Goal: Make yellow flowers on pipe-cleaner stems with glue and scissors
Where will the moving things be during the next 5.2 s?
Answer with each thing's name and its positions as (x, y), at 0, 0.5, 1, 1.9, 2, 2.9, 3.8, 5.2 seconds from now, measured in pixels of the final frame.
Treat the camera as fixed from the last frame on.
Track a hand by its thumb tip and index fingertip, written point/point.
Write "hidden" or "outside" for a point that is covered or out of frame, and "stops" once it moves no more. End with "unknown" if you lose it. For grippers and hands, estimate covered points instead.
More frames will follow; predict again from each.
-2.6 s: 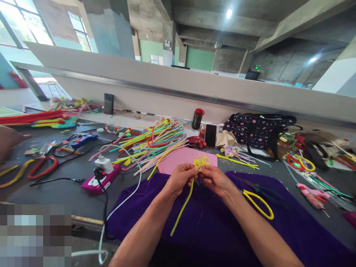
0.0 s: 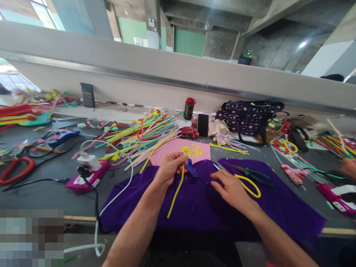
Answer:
yellow pipe-cleaner flower stem: (180, 182) (178, 185) (176, 184) (176, 180) (176, 180) (176, 181) (177, 182) (174, 192)
blue hot glue gun: (191, 170) (190, 164) (198, 150) (204, 160) (204, 161) hidden hidden (187, 175)
left hand: (189, 156)/(187, 162) (186, 156)/(184, 162) (179, 151)/(179, 159) (180, 153)/(179, 158) (180, 153)/(179, 158) (181, 154)/(180, 159) (181, 155)/(181, 159) (188, 160)/(185, 165)
right hand: (214, 183)/(211, 179) (187, 172)/(191, 169) (198, 162)/(200, 162) (201, 174)/(201, 166) (201, 174)/(200, 167) unknown

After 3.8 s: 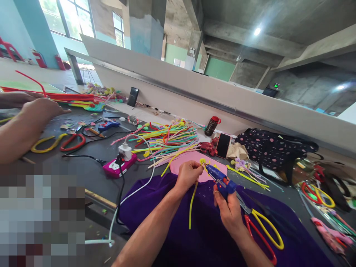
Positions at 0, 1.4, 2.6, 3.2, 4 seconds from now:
yellow pipe-cleaner flower stem: (194, 194) (193, 203) (189, 203) stops
left hand: (203, 167)/(201, 172) (212, 174)/(207, 179) (212, 184)/(210, 190) stops

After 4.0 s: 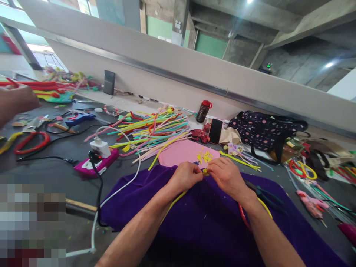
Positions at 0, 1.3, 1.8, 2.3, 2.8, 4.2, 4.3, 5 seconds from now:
yellow pipe-cleaner flower stem: (177, 198) (181, 196) (206, 164) (208, 164) (206, 169) (206, 173) (207, 171) (191, 192)
right hand: (210, 171)/(207, 172) (221, 164)/(216, 159) (211, 167)/(215, 164) (207, 168)/(211, 161) (215, 170)/(211, 167) (213, 174)/(208, 174) (219, 169)/(213, 167) (211, 172)/(208, 161)

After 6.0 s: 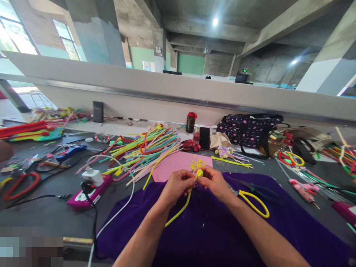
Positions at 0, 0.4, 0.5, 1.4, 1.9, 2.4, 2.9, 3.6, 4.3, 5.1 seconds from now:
yellow pipe-cleaner flower stem: (187, 202) (192, 201) (192, 201) (205, 200) (207, 197) (206, 198) (207, 198) (191, 200) (183, 204) (169, 225)
left hand: (198, 180)/(195, 181) (190, 171)/(190, 175) (190, 171)/(189, 175) (193, 175)/(191, 180) (196, 177)/(195, 179) (200, 179)/(197, 175) (201, 178)/(202, 184) (196, 175)/(194, 178) (195, 175)/(193, 180) (196, 180)/(197, 182)
right hand: (198, 179)/(196, 174) (196, 178)/(194, 177) (195, 178)/(193, 179) (194, 181)/(196, 187) (200, 182)/(197, 172) (201, 174)/(198, 168) (202, 173)/(199, 167) (200, 171)/(199, 171) (204, 171)/(204, 167) (204, 173)/(202, 173)

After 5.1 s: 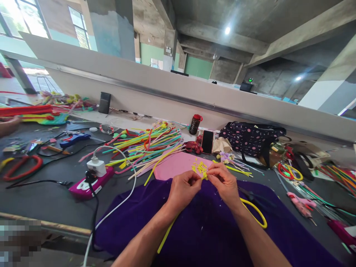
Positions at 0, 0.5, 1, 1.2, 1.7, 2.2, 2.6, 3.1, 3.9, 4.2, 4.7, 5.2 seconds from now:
yellow pipe-cleaner flower stem: (172, 223) (172, 223) (181, 209) (181, 209) (182, 208) (194, 201) (200, 211) (192, 206) (186, 206) (185, 206) (185, 205) (186, 200)
left hand: (200, 181)/(201, 184) (202, 182)/(202, 183) (205, 183)/(202, 186) (205, 183)/(202, 186) (203, 180)/(201, 184) (200, 175)/(200, 178) (200, 176)/(200, 178) (198, 176)/(195, 178) (204, 179)/(199, 180) (197, 173)/(193, 178) (195, 170)/(193, 175) (194, 170)/(193, 175)
right hand: (210, 176)/(207, 175) (213, 174)/(208, 170) (210, 187)/(206, 176) (209, 186)/(205, 178) (211, 182)/(207, 170) (197, 182)/(195, 186) (199, 183)/(195, 189) (204, 176)/(202, 181) (206, 177)/(204, 179) (215, 170)/(212, 174) (215, 169)/(214, 173) (206, 164)/(204, 165)

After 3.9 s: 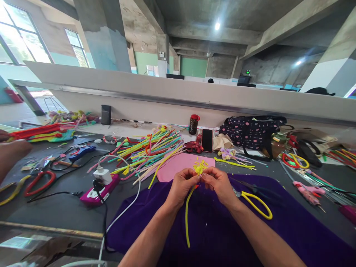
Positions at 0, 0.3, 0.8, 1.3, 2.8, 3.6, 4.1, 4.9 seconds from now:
yellow pipe-cleaner flower stem: (187, 204) (186, 204) (185, 203) (186, 199) (192, 197) (192, 194) (192, 192) (201, 203)
small yellow petal piece: hidden hidden hidden hidden (205, 162) (204, 164) (201, 162) (200, 170)
left hand: (201, 177)/(198, 179) (194, 172)/(192, 177) (192, 169)/(192, 174) (192, 169)/(191, 174) (194, 170)/(195, 176) (195, 168)/(195, 173) (189, 167)/(192, 171) (198, 172)/(199, 177)
right hand: (204, 175)/(203, 177) (212, 167)/(211, 172) (214, 166)/(213, 170) (207, 162)/(205, 163) (208, 163)/(205, 162) (206, 165)/(204, 165) (203, 161)/(203, 162) (203, 169)/(202, 172)

